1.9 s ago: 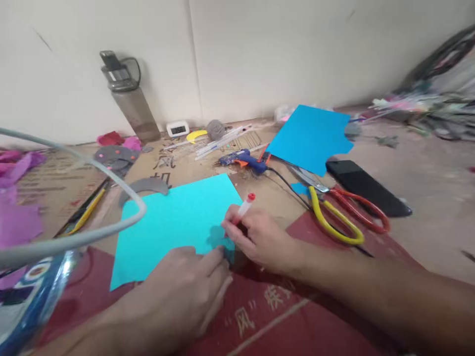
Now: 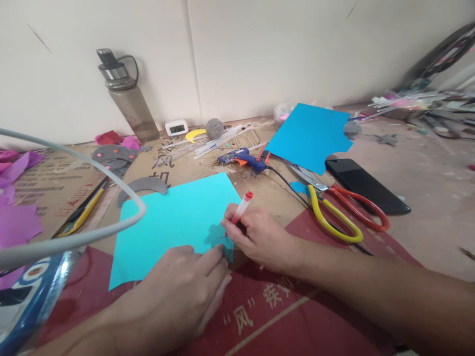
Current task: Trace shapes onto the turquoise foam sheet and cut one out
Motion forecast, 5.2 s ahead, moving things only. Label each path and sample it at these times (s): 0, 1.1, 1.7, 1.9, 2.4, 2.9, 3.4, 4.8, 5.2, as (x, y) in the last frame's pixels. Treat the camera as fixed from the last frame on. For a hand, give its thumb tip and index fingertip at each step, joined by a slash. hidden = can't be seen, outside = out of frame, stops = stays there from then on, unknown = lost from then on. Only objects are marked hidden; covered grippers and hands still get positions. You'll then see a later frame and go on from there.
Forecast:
red and white pen: (240, 210) (238, 211) (235, 212) (235, 212) (233, 213) (232, 214) (232, 216) stops
left hand: (219, 280)/(222, 281) (217, 281)/(224, 278) (215, 281)/(222, 277) (215, 281)/(221, 281) (215, 287)/(220, 282) (216, 287)/(221, 279) (217, 286)/(222, 278) (215, 284)/(226, 272) (216, 283)/(221, 279)
right hand: (224, 221)/(234, 236) (221, 223)/(233, 238) (218, 224)/(224, 236) (218, 225)/(225, 235) (217, 224)/(224, 236) (215, 225)/(221, 236) (215, 228)/(222, 238) (210, 228)/(217, 242) (210, 230)/(218, 244)

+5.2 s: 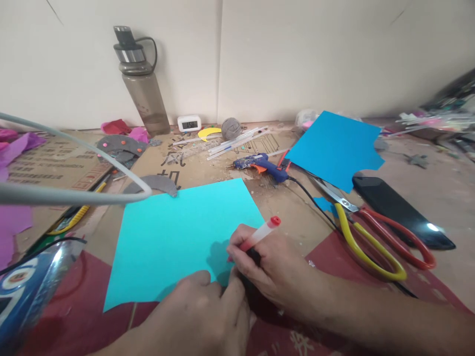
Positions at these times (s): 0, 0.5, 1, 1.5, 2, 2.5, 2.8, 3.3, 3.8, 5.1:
red and white pen: (256, 236) (255, 241) (267, 230) (294, 267) (293, 268) (294, 271) (295, 273) (307, 293) (293, 249) (279, 289)
left hand: (233, 313)/(236, 305) (232, 311)/(238, 299) (234, 316)/(239, 301) (242, 313)/(245, 303) (235, 301)/(240, 298) (238, 252)/(234, 251) (241, 257)/(233, 252) (239, 259)/(230, 251) (239, 259)/(230, 256) (235, 257)/(230, 256)
right hand: (229, 247)/(237, 265) (228, 253)/(236, 269) (237, 240)/(239, 259) (260, 265)/(252, 273) (264, 269)/(248, 277) (263, 274)/(248, 278) (264, 276)/(249, 280) (261, 294)/(252, 302) (262, 255)/(257, 261) (243, 271)/(248, 257)

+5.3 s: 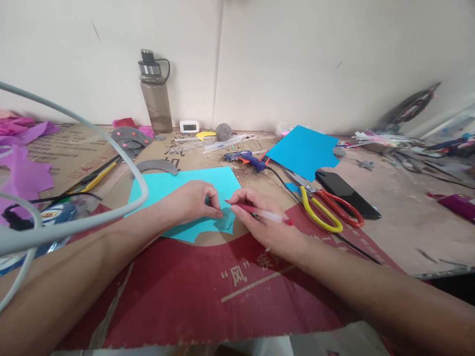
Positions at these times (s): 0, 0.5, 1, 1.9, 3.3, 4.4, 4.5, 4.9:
red and white pen: (261, 213) (253, 216) (250, 216) (253, 216) (252, 216) (262, 219) stops
right hand: (231, 209)/(231, 206) (223, 220)/(225, 222) (222, 221)/(224, 224) (223, 220)/(228, 225) (222, 224)/(227, 228) (232, 218)/(231, 221) stops

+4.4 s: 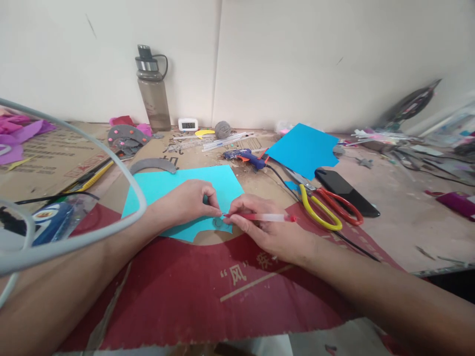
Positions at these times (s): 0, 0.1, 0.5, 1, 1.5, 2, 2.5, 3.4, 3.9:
red and white pen: (262, 218) (262, 217) (262, 218) (260, 211) (254, 214) (255, 214) (258, 214) (261, 204) (260, 205)
right hand: (231, 217)/(230, 220) (232, 218)/(231, 221) (233, 218)/(232, 221) (228, 220)/(229, 224) (226, 224)/(228, 229) (226, 223)/(230, 228) (229, 223)/(234, 230) (235, 215)/(240, 222) (233, 216)/(239, 223)

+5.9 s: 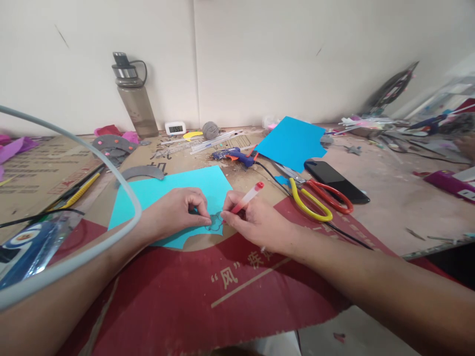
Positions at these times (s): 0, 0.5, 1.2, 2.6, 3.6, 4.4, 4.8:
red and white pen: (244, 200) (244, 200) (252, 191) (262, 184) (247, 200) (229, 222) (245, 195)
left hand: (212, 220)/(206, 222) (212, 220)/(207, 222) (214, 220)/(205, 222) (200, 206)/(203, 204) (187, 180)/(191, 178) (188, 204)/(195, 188) (190, 202)/(190, 204)
right hand: (223, 214)/(228, 220) (222, 216)/(227, 221) (225, 202)/(231, 209) (235, 182)/(229, 183) (228, 199)/(219, 200) (201, 226)/(193, 230) (215, 201)/(204, 205)

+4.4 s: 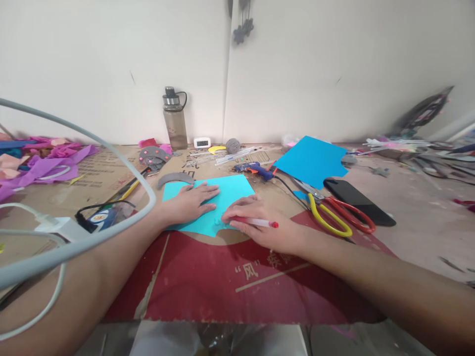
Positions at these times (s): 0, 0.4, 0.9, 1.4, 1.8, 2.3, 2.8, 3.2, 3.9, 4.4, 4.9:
red and white pen: (253, 222) (268, 201) (266, 203) (266, 207) (260, 219) (260, 218) (259, 218) (261, 220) (259, 201) (256, 204) (255, 205)
left hand: (215, 206)/(220, 193) (219, 203)/(218, 205) (221, 222)/(226, 227) (219, 223)/(224, 228) (219, 224)/(224, 230) (217, 222)/(225, 222) (220, 217)/(221, 216) (223, 219)/(221, 215) (223, 218)/(219, 219) stops
right hand: (230, 222)/(222, 225) (242, 203)/(232, 206) (243, 204)/(235, 207) (241, 209)/(233, 209) (236, 219)/(227, 220) (236, 220)/(228, 222) (235, 219)/(228, 223) (236, 220)/(229, 225) (238, 206)/(236, 211) (235, 211)/(235, 217) (234, 212)/(234, 218)

